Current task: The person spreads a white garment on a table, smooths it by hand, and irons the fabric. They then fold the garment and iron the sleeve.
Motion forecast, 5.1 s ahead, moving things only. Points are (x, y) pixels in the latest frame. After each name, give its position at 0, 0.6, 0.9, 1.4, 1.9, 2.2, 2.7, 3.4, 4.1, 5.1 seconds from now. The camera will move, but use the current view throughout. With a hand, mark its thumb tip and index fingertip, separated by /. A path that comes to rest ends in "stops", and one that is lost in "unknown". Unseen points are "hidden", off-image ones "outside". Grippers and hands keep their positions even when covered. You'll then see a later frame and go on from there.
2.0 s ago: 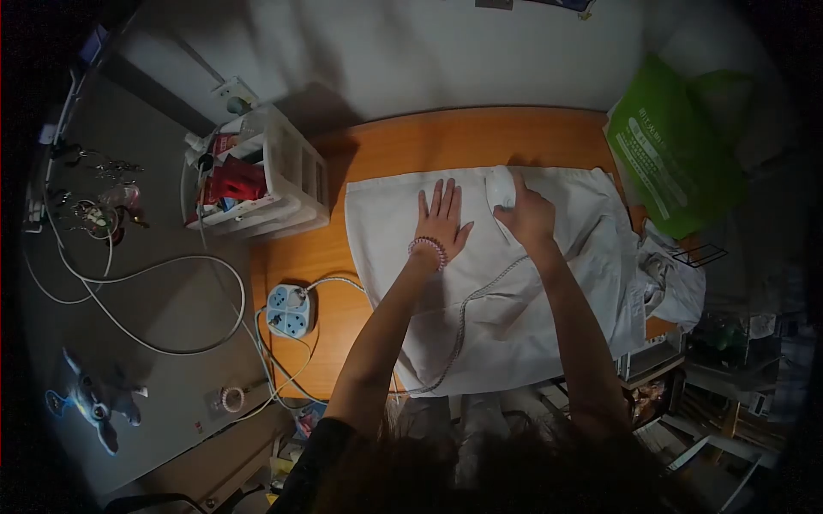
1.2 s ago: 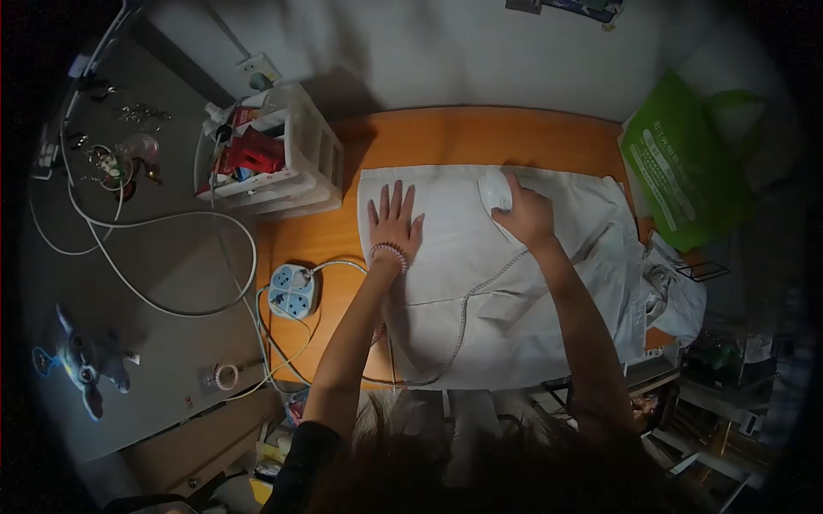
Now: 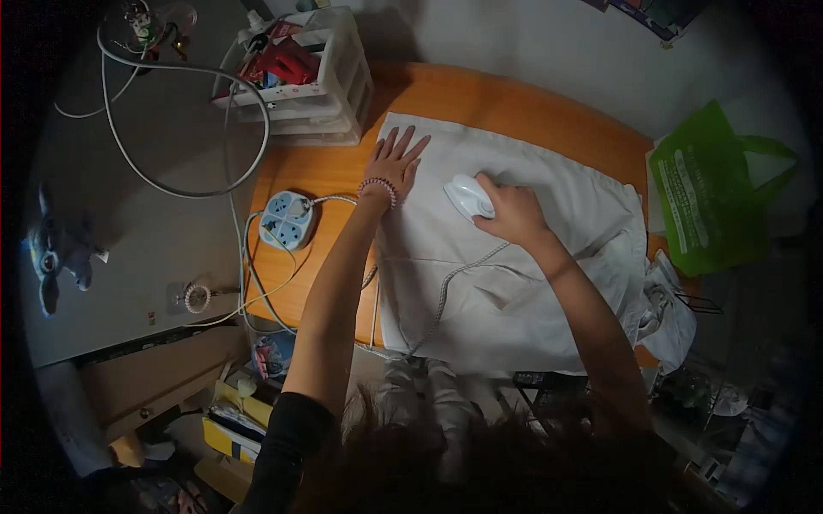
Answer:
white electric iron: (475, 202) (461, 216) (458, 221) (450, 249) (455, 237) (467, 205) (502, 188) (427, 182) (437, 179) (477, 178)
left hand: (414, 163)/(425, 139) (412, 177)/(413, 145) (407, 222)/(399, 189) unknown
right hand: (479, 218)/(482, 185) (467, 236)/(466, 202) (467, 237)/(465, 203) (465, 264)/(453, 233) (463, 258)/(457, 226) (470, 223)/(475, 190) (495, 202)/(511, 161) (419, 197)/(440, 175) (426, 195)/(448, 165) (465, 188)/(491, 159)

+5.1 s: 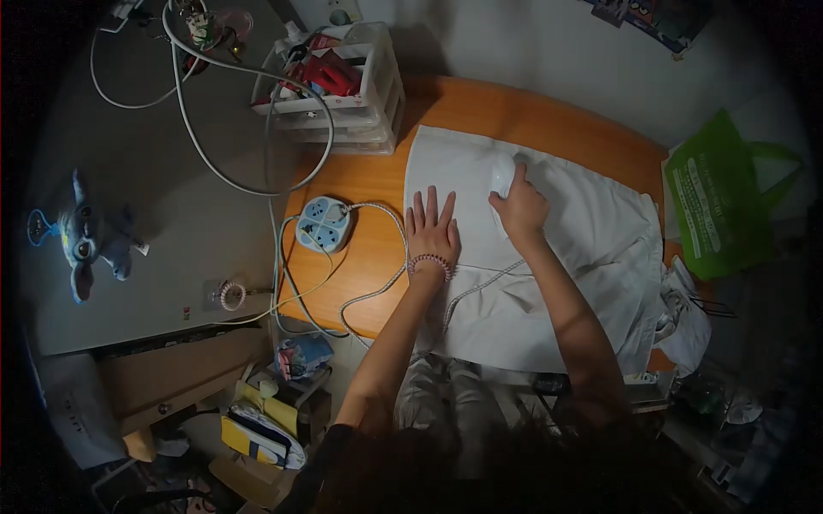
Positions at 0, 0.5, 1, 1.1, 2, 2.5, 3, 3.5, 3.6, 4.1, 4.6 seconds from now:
white electric iron: (507, 188) (523, 191) (537, 194) (539, 192) (564, 201) (468, 199) (488, 194) (538, 197) (549, 198) (581, 207) (465, 194)
left hand: (452, 223)/(450, 194) (452, 223)/(450, 193) (453, 223)/(448, 193) (456, 218)/(445, 189) (480, 209)/(470, 176) (454, 212)/(441, 184) (451, 215)/(447, 183) (452, 215)/(452, 185) (452, 215)/(452, 185) (446, 213)/(436, 182) (442, 212)/(431, 184)
right hand: (495, 197)/(519, 170) (513, 200)/(539, 176) (527, 203)/(551, 184) (528, 202)/(553, 183) (554, 208)/(581, 195) (455, 208)/(484, 190) (475, 206)/(504, 183) (525, 206)/(553, 187) (536, 205)/(565, 187) (570, 211)/(600, 198) (455, 206)/(481, 187)

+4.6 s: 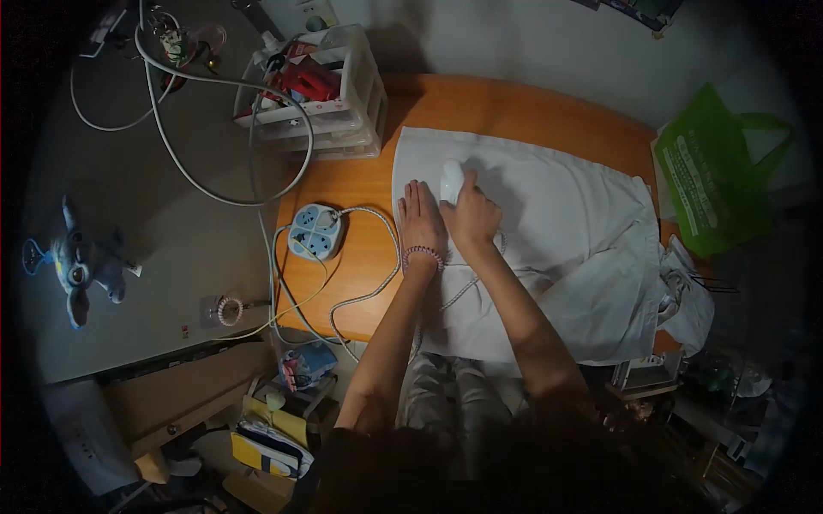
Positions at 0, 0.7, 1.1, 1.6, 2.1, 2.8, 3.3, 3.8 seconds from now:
white electric iron: (454, 190) (466, 185) (505, 182) (558, 188) (521, 209) (482, 213) (552, 217) (582, 219)
left hand: (433, 210)/(419, 183) (430, 212)/(421, 185) (442, 213)/(439, 184) unknown
right hand: (444, 203)/(469, 181) (454, 197)/(478, 172) (492, 192)/(518, 168) (547, 193)/(577, 175) (508, 217)/(544, 198) (468, 226)/(495, 209) (540, 223)/(571, 212) (572, 221)/(601, 214)

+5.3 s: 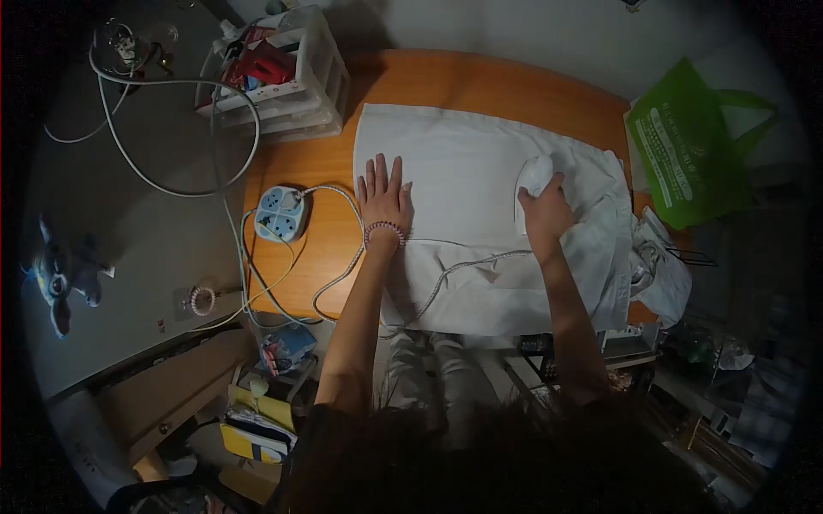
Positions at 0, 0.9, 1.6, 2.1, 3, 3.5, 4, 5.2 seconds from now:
white electric iron: (534, 186) (531, 187) (506, 188) (488, 191) (453, 201) (426, 203) (498, 193) (570, 161)
left hand: (406, 186)/(397, 159) (464, 231)/(452, 192) unknown
right hand: (524, 191)/(554, 181) (522, 195)/(549, 180) (499, 200)/(523, 179) (481, 205)/(505, 176) (451, 215)/(468, 188) (423, 220)/(438, 192) (488, 207)/(510, 183) (555, 169)/(582, 154)

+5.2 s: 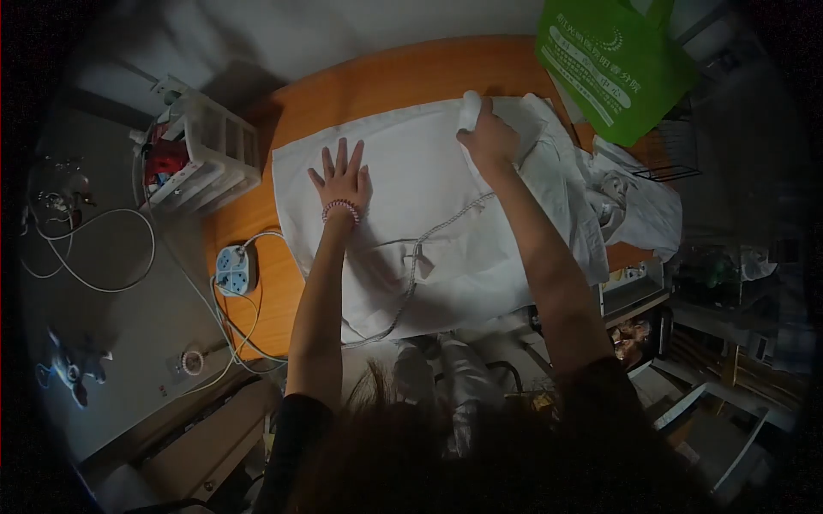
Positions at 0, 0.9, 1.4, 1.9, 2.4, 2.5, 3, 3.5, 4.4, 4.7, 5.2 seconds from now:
white electric iron: (473, 121) (530, 124) (492, 119) (510, 116) (392, 142) (398, 140) (497, 139) (487, 164) (529, 126) (533, 125) (599, 434)
left hand: (364, 171)/(359, 145) (325, 170)/(310, 149) stops
right hand: (460, 135)/(484, 107) (517, 125)/(543, 112) (482, 128)/(510, 102) (499, 124)/(526, 101) (387, 158)/(403, 123) (392, 155)/(410, 119) (487, 148)/(513, 123) (479, 177)/(503, 152) (518, 132)/(545, 112) (525, 112)/(557, 105) (633, 441)/(620, 406)

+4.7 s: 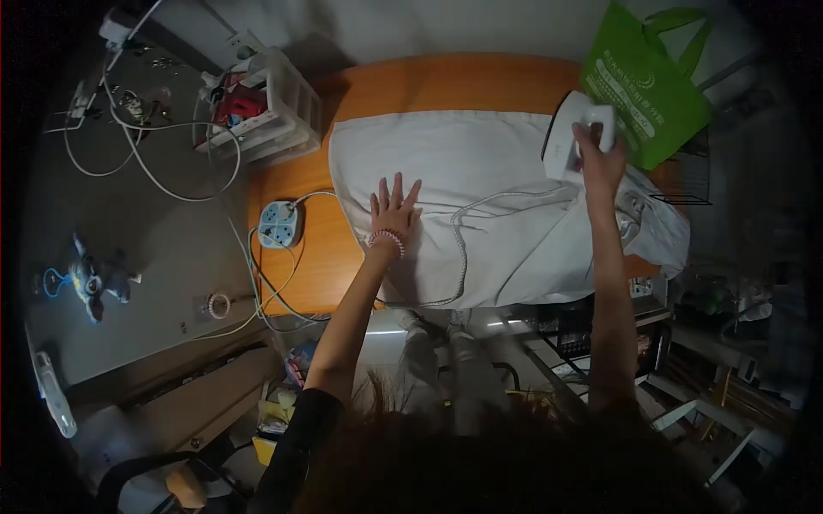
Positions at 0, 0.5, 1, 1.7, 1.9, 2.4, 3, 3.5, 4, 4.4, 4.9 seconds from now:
white electric iron: (577, 139) (608, 399) hidden hidden hidden hidden (597, 314) (604, 215) (584, 167) (608, 126) (589, 90)
white garment: (473, 208) (473, 208) (473, 208) (473, 208) (473, 208) (473, 208) (473, 208) (465, 193) (465, 198) (470, 197) (466, 183)
left hand: (417, 210)/(417, 180) (441, 207)/(448, 179) (514, 170)/(521, 147) unknown
right hand: (574, 128)/(597, 126) (638, 405)/(626, 379) unknown

